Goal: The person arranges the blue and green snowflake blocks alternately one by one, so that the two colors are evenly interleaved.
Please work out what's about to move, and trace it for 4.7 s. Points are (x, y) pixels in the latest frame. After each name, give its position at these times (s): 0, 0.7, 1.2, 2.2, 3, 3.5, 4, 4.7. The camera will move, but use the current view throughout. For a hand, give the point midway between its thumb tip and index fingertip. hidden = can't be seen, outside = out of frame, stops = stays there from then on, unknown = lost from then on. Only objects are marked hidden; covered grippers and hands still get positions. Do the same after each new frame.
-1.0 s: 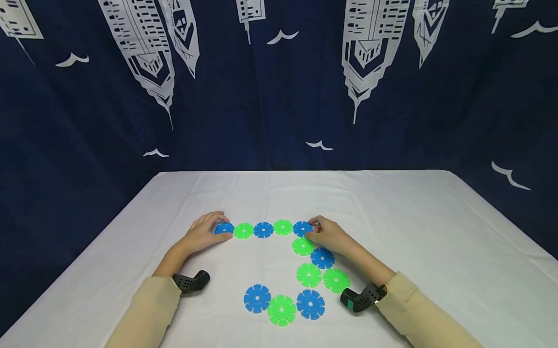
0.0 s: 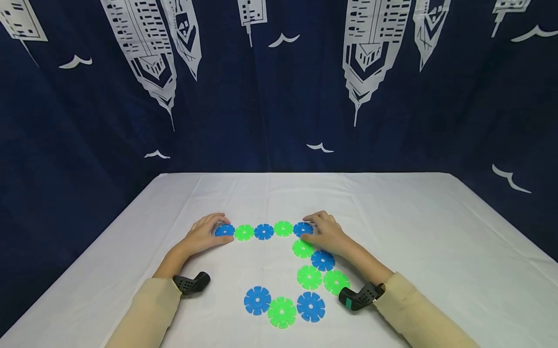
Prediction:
green snowflake block: (303, 248) (303, 248) (303, 248) (302, 250) (298, 257) (297, 255) (294, 254) (322, 225)
right hand: (309, 227) (297, 229) (299, 228) (309, 250) (302, 257) (300, 256) (296, 248) (328, 220)

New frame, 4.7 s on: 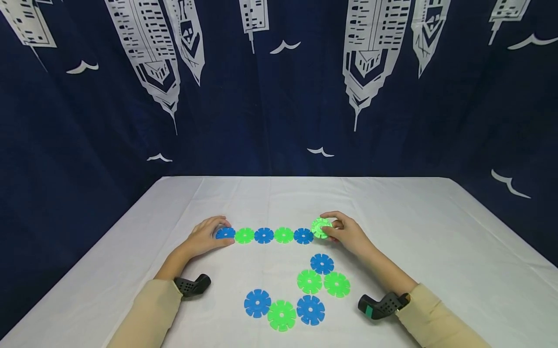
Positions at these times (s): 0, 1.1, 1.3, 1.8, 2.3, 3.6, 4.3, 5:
right hand: (328, 223) (336, 232) (335, 233) (332, 235) (330, 235) (330, 236) (312, 233) (261, 297)

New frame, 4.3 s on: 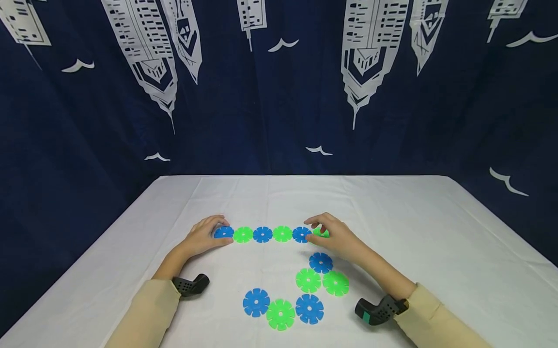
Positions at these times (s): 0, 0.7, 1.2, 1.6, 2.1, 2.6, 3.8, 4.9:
blue snowflake block: (256, 303) (256, 303) (256, 301) (257, 301) (251, 301) (265, 292) (342, 235) (347, 235)
right hand: (311, 232) (260, 297) (257, 303) (260, 304) (254, 300) (267, 286) (344, 230) (351, 230)

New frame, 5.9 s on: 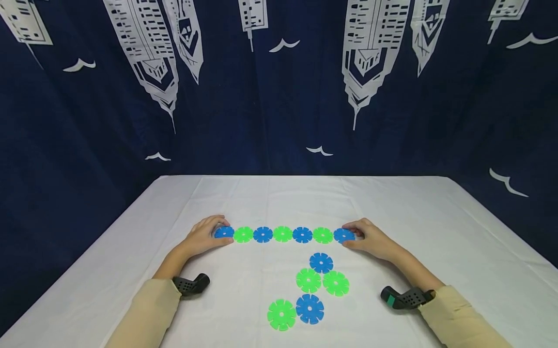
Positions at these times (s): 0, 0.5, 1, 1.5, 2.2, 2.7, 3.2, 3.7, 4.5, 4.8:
right hand: (349, 235) (348, 233) (343, 229) (320, 263) (311, 284) (310, 281) (311, 281) (310, 281) (309, 274) (308, 273)

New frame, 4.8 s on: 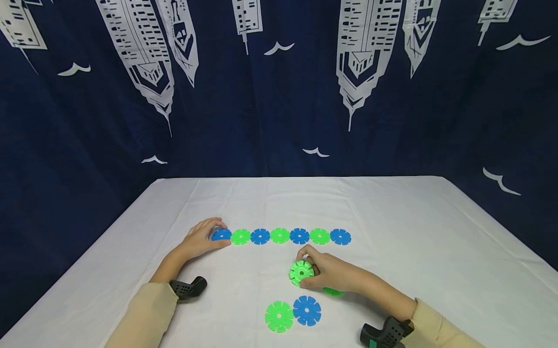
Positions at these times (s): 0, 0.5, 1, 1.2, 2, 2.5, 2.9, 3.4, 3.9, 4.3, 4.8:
green snowflake block: (302, 274) (302, 274) (311, 261) (322, 248) (361, 231) (362, 235) stops
right hand: (305, 273) (304, 271) (315, 255) (326, 244) (366, 225) (368, 230) (367, 232) (366, 237) (366, 237) (367, 232) (356, 236)

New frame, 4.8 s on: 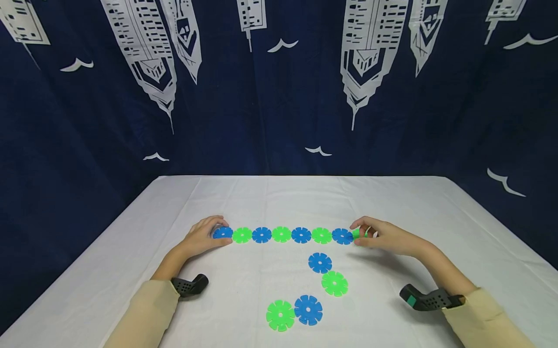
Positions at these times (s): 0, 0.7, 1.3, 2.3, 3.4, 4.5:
blue snowflake block: (320, 263) (320, 263) (321, 263) (319, 259) (373, 227) (386, 234)
right hand: (359, 236) (329, 261) (326, 263) (322, 258) (378, 222) (392, 232)

